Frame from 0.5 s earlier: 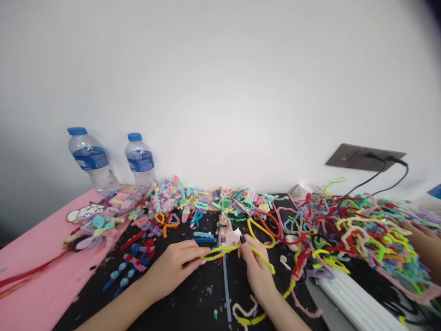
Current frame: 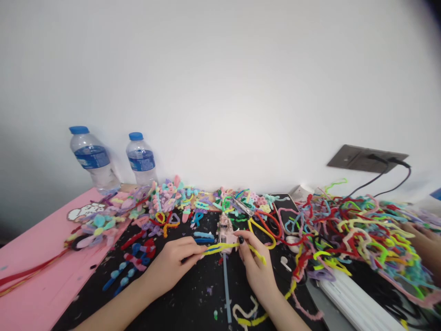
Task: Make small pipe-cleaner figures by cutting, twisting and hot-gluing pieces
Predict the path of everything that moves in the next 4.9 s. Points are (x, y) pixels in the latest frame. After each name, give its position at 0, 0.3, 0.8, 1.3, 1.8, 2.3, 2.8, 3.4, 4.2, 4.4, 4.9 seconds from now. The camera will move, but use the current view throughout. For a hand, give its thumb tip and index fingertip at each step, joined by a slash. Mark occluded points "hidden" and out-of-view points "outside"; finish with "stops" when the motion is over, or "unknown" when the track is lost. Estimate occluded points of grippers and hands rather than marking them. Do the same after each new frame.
right hand: (243, 241)/(234, 236) (235, 246)/(228, 241) (237, 245)/(229, 242) (237, 245)/(231, 241) (230, 249)/(225, 245) (228, 253)/(221, 249) (226, 256)/(220, 255) (226, 257)/(221, 257) (233, 246)/(226, 247) (234, 245)/(229, 248) (234, 244)/(230, 247)

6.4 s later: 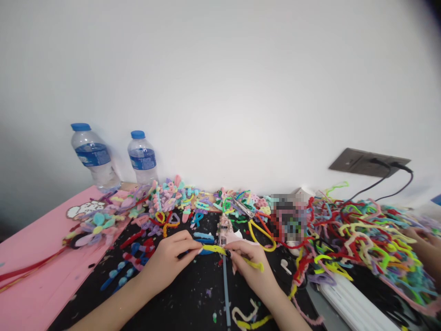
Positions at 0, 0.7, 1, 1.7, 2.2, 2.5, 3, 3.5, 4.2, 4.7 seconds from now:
yellow pipe cleaner: (214, 248) (214, 247) (215, 248) (212, 250) (211, 259) (212, 260) (210, 256) (212, 250) stops
left hand: (198, 247)/(203, 250) (196, 246)/(203, 247) (198, 249)/(204, 250) (201, 252)/(206, 251) (204, 259)/(212, 259) (205, 261)/(211, 263) (203, 257)/(209, 255) (198, 249)/(203, 249) (197, 248)/(201, 249) (197, 249)/(200, 255)
right hand: (230, 251)/(224, 251) (226, 259)/(219, 249) (228, 257)/(222, 248) (230, 255)/(222, 254) (223, 262)/(215, 262) (222, 264)/(214, 266) (226, 259)/(218, 259) (231, 252)/(223, 253) (231, 252)/(225, 255) (232, 250)/(226, 255)

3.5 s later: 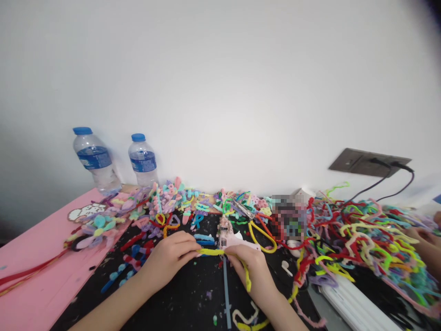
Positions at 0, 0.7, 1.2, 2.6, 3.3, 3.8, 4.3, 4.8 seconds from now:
yellow pipe cleaner: (212, 252) (211, 253) (212, 252) (213, 266) (212, 250) (213, 248) (194, 286) (191, 291)
left hand: (198, 251)/(203, 250) (197, 250)/(201, 251) (196, 251)/(200, 256) (208, 264)/(210, 269) (200, 248)/(202, 247) (200, 251)/(198, 253) (205, 262)/(203, 268) (210, 281)/(206, 290)
right hand: (231, 254)/(223, 254) (231, 254)/(225, 256) (232, 252)/(226, 256) (220, 268)/(214, 269) (229, 254)/(226, 259) (234, 248)/(230, 250) (216, 275)/(211, 277) (212, 276)/(216, 280)

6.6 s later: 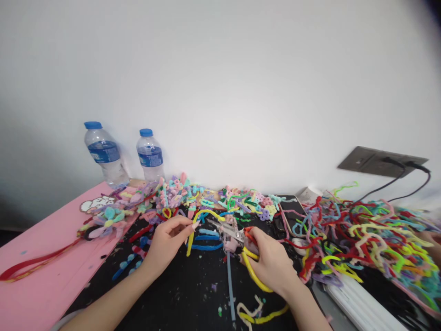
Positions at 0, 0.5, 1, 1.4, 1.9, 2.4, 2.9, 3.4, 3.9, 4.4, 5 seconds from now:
yellow pipe cleaner: (191, 239) (195, 248) (194, 251) (193, 252) (190, 245) (188, 238) (189, 239) (190, 240) (190, 241) (193, 249) (211, 234)
red and yellow handled scissors: (246, 246) (239, 254) (237, 254) (235, 254) (232, 240) (238, 214) (263, 208) (267, 209) stops
yellow pipe cleaner offcut: hidden hidden hidden hidden (208, 219) (208, 219) (208, 219) (226, 205) (236, 198) stops
left hand: (195, 225)/(193, 229) (199, 235)/(199, 240) (202, 237)/(201, 245) (202, 237)/(201, 246) (199, 229)/(195, 235) (193, 218)/(192, 222) (195, 219)/(194, 219) (195, 219)/(195, 221) (197, 222)/(199, 223) (202, 234)/(199, 226) (195, 220)/(192, 232)
right hand: (248, 253)/(249, 243) (242, 262)/(241, 251) (241, 264)/(240, 256) (242, 263)/(241, 257) (239, 245)/(242, 246) (238, 216)/(245, 217) (260, 206)/(258, 203) (211, 220)/(212, 224) (238, 198)/(233, 197) (205, 227)/(210, 236) (217, 214)/(222, 222)

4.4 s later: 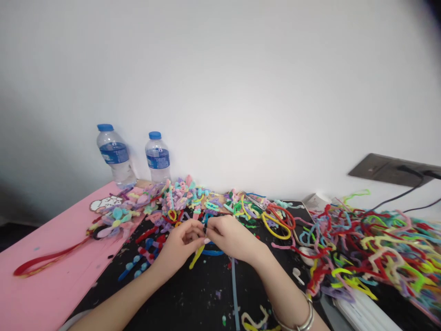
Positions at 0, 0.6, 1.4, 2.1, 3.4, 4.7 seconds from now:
yellow pipe cleaner: (198, 254) (216, 239) stops
left hand: (208, 239)/(204, 231) (200, 225)/(197, 236) (206, 253)/(206, 244) (204, 248)/(207, 252) (206, 249)/(212, 254) (203, 250)/(211, 258)
right hand: (210, 231)/(215, 241) (222, 219)/(227, 227) (216, 219)/(218, 222) stops

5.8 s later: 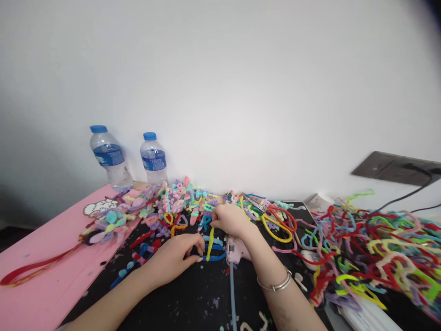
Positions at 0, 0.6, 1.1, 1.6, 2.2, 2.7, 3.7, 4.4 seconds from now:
yellow pipe cleaner: (210, 244) (209, 242) (202, 244) (202, 246) (201, 245) (213, 243) (221, 231) (221, 231)
light blue pipe cleaner piece: (216, 241) (216, 241) (216, 241) (216, 241) (216, 241) (202, 246) (211, 236) (209, 241)
left hand: (198, 257)/(202, 254) (200, 235)/(201, 229) (201, 234)/(205, 242) (201, 233)/(202, 243) (200, 231)/(205, 238) (201, 241)/(203, 234) (203, 234)/(211, 233) (204, 235)/(211, 233)
right hand: (213, 223)/(215, 222) (212, 221)/(216, 220) (206, 222)/(210, 221) (206, 229)/(208, 227) (208, 227)/(209, 225) (217, 226)/(219, 229) (228, 215)/(232, 218) (227, 214)/(235, 216)

